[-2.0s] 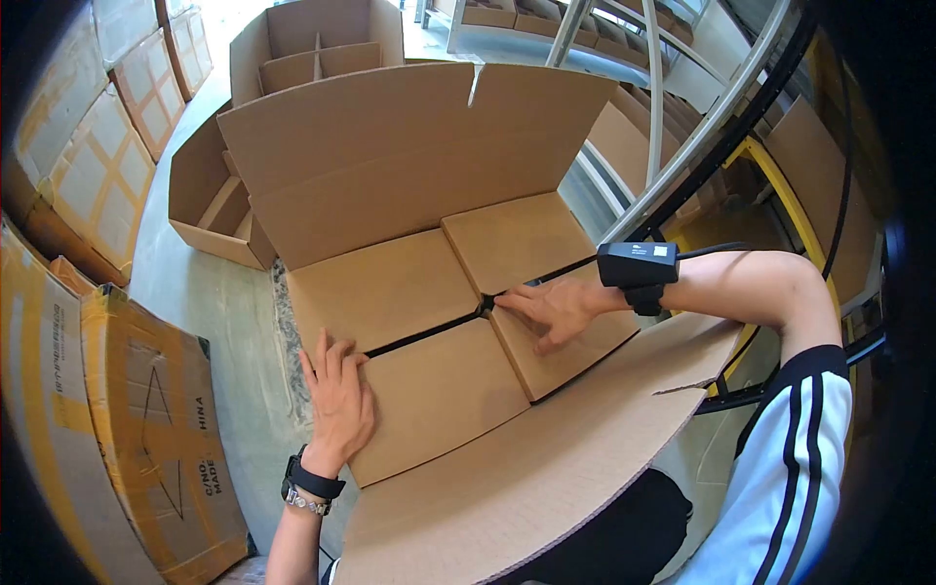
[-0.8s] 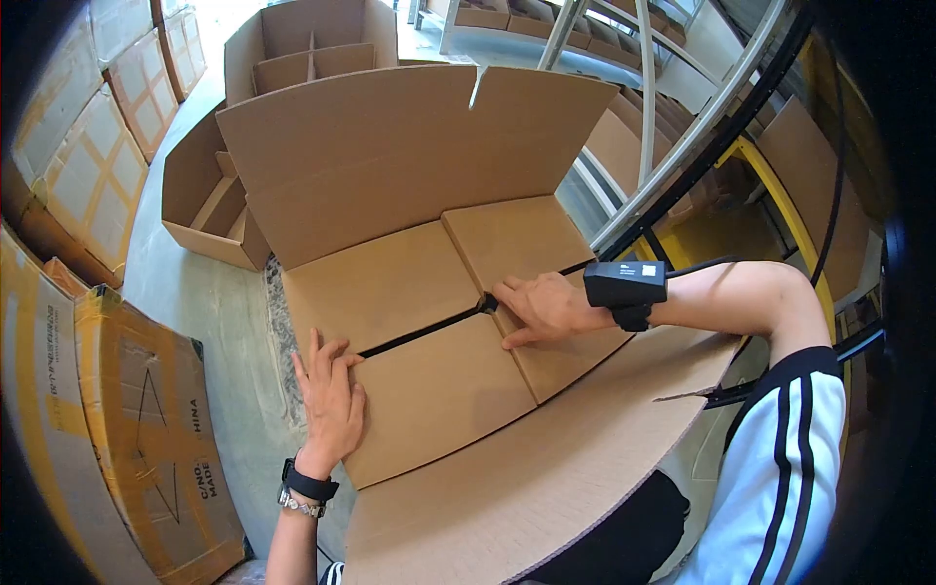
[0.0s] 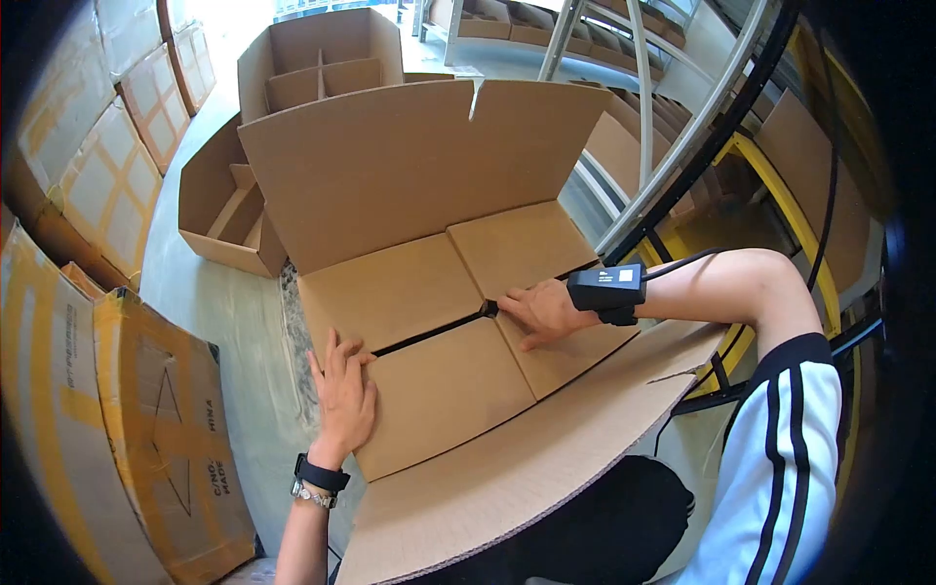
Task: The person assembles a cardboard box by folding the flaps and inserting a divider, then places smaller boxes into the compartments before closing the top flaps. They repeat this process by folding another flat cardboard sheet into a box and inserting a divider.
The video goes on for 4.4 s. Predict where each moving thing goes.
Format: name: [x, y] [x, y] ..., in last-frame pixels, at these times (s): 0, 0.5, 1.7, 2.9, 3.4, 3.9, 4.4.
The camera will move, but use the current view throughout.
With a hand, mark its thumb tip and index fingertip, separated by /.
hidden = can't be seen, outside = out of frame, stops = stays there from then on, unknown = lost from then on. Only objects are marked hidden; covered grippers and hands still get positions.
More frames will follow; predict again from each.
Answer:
large brown cardboard box with divider: [480, 317] [476, 317] [520, 286] [420, 288] stops
left hand: [365, 385]/[369, 362] [367, 386]/[370, 360] [340, 466]/[307, 422] [347, 363]/[310, 346] stops
right hand: [527, 351]/[508, 306] [522, 351]/[509, 311] [696, 238]/[674, 207] [534, 251]/[528, 229] [533, 235]/[532, 218] [519, 232]/[520, 225] [513, 226]/[517, 222]

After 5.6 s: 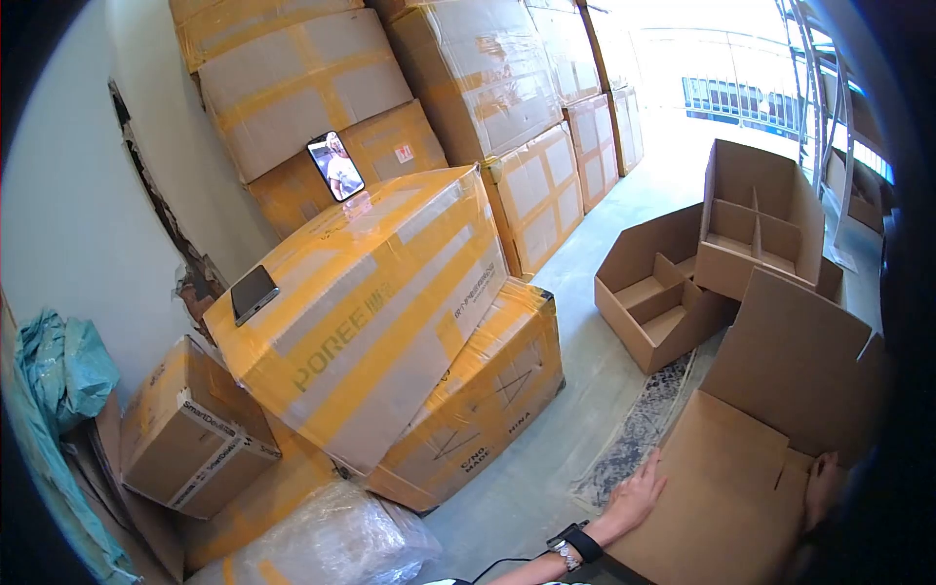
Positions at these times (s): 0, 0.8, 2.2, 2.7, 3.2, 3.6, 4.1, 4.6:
large brown cardboard box with divider: [739, 472] [741, 466] [751, 469] [745, 494] [744, 492] [737, 502] [726, 558] [773, 517]
left hand: [662, 480]/[652, 448] [664, 478]/[652, 448] [669, 466]/[665, 465] [667, 471]/[668, 485] [655, 531]/[648, 531] [631, 560]/[625, 557] [609, 552]/[593, 569] outside/[604, 557]

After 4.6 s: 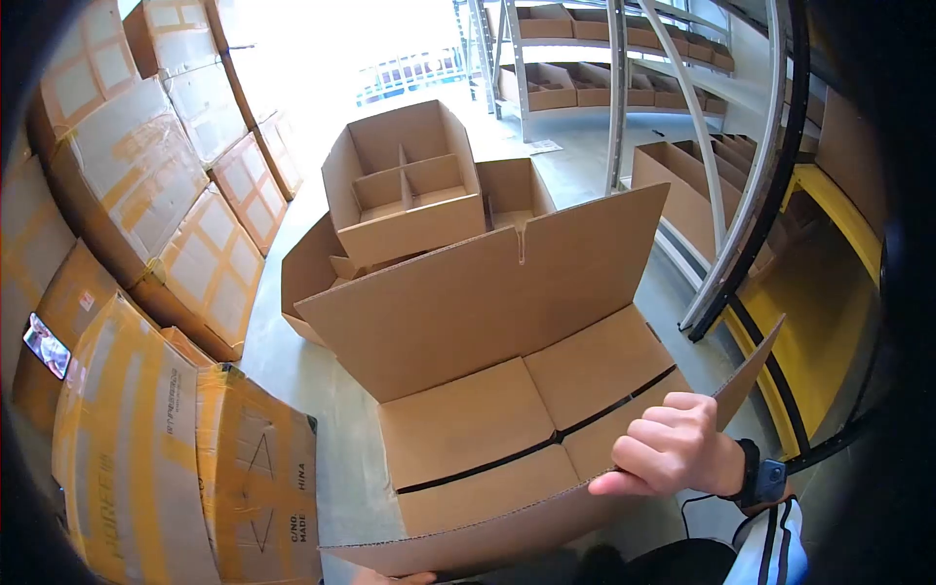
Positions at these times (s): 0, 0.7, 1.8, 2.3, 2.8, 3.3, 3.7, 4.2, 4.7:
large brown cardboard box with divider: [534, 424] [513, 415] [546, 459] [562, 461] [569, 478] [574, 468] [578, 473] [564, 468] [559, 469]
left hand: [435, 580]/[419, 543] [463, 571]/[420, 534] [350, 549]/[371, 530] [459, 570]/[461, 508] [473, 572]/[465, 529] [474, 550]/[440, 524] [473, 548]/[442, 519] [465, 509]/[449, 462] [485, 522]/[483, 477]
right hand: [582, 487]/[652, 460] [555, 409]/[591, 401] [542, 473]/[567, 493] [633, 510]/[615, 456] [641, 535]/[632, 484] [682, 481]/[686, 435] [695, 474]/[705, 439] [671, 447]/[680, 405] [549, 401]/[554, 398]

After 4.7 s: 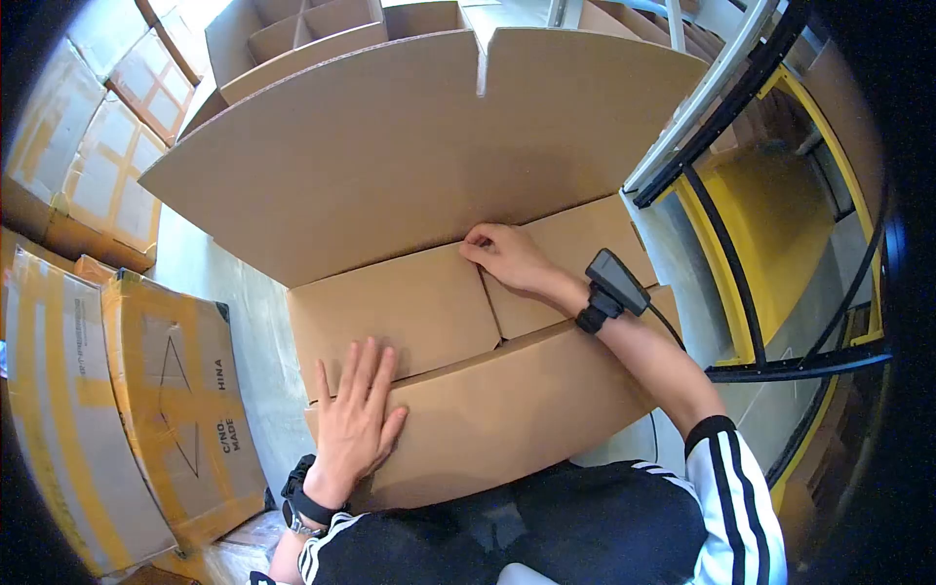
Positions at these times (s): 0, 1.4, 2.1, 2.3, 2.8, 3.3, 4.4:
large brown cardboard box with divider: [480, 339] [489, 349] [484, 299] [486, 297] [478, 310] [480, 309] [449, 310]
left hand: [395, 410]/[383, 352] [340, 424]/[305, 372] [300, 246]/[289, 226] [300, 249]/[294, 229] [260, 326]/[263, 319] [336, 380]/[320, 297] [304, 342]/[274, 264]
right hand: [462, 251]/[470, 248] [601, 416]/[594, 388] [527, 92]/[535, 70] [554, 120]/[540, 100] [568, 217]/[559, 149] [550, 300]/[564, 213] [521, 290]/[550, 219]

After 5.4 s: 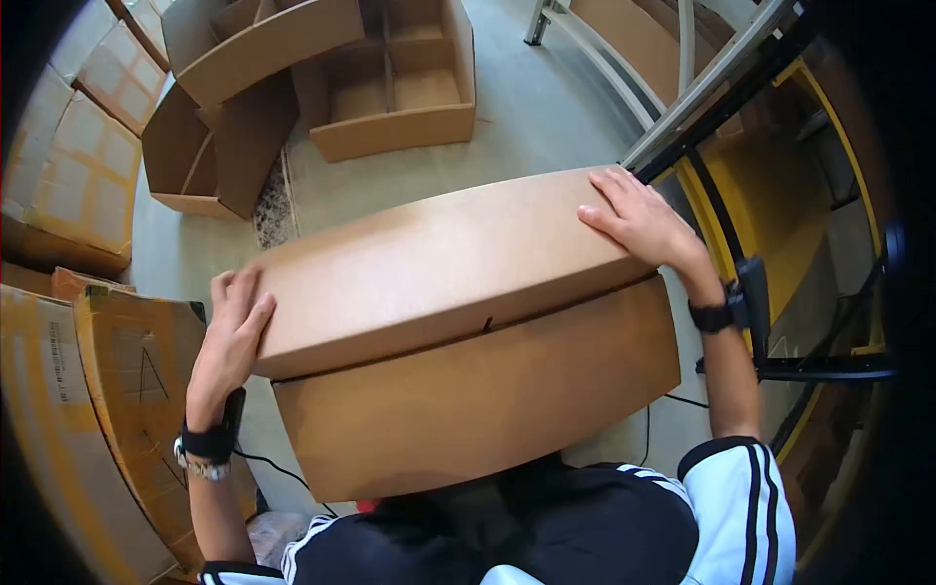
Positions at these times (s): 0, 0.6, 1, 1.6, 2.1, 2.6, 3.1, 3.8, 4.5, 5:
large brown cardboard box with divider: [471, 329] [464, 339] [420, 232] [423, 340] [411, 348] [404, 345] [406, 345] [422, 336] stops
left hand: [262, 302]/[253, 272] [267, 323]/[265, 332] [111, 400]/[132, 353] [235, 442]/[247, 417] [282, 427]/[243, 398] stops
right hand: [588, 213]/[603, 175] [621, 222]/[648, 216] [766, 208]/[736, 172] [693, 276]/[683, 271] [420, 360]/[387, 297] [410, 330]/[389, 299] [396, 334]/[397, 309] [522, 244]/[542, 217] [561, 216]/[562, 208] [567, 246]/[548, 246]

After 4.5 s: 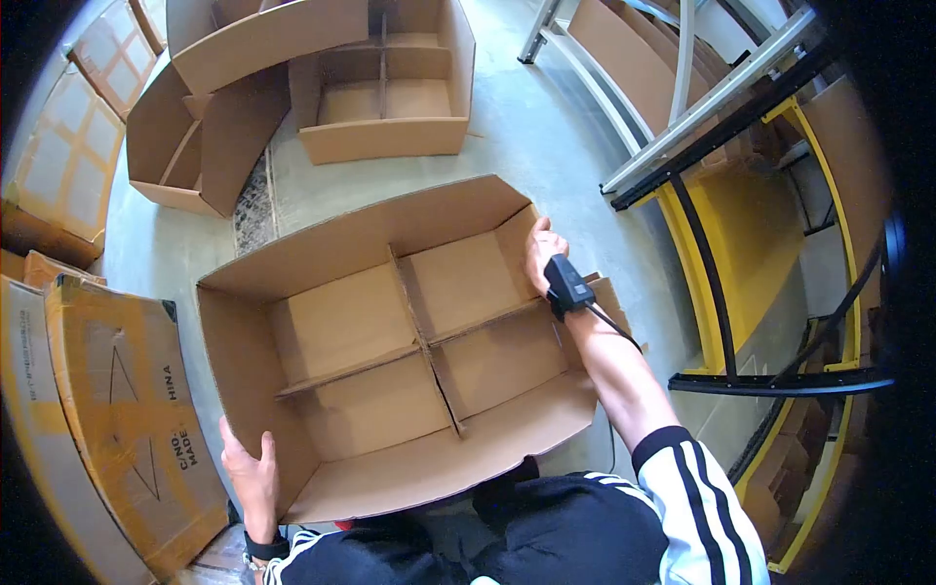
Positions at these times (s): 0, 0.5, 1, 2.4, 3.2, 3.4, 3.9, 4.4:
right hand: [544, 238]/[547, 229] [549, 267]/[531, 266] [532, 270]/[514, 274] [561, 277]/[550, 274] [603, 296]/[597, 287] [609, 293]/[600, 285] [610, 331]/[597, 318] [577, 354]/[576, 318]

